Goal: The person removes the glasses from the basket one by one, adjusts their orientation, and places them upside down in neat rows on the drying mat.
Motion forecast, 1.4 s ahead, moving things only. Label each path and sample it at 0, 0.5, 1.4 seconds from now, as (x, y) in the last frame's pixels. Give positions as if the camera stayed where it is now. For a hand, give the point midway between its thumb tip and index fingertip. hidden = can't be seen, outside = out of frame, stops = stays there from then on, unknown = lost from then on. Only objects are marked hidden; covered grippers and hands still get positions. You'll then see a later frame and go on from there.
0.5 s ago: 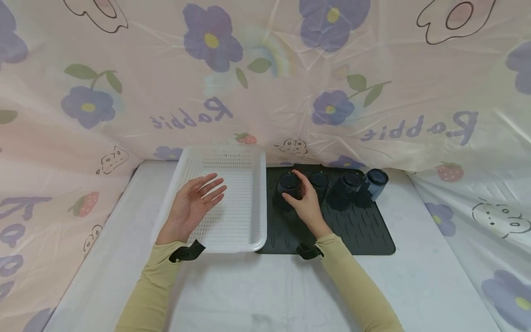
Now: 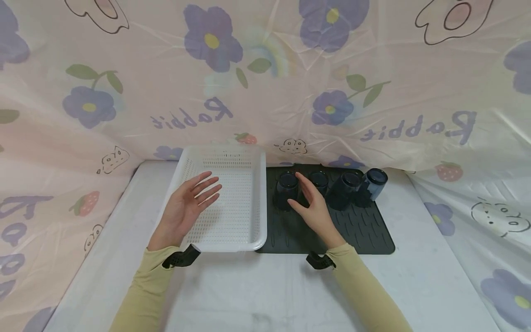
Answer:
left hand: (205, 174) (203, 184) (210, 206)
right hand: (296, 187) (324, 210) (339, 205)

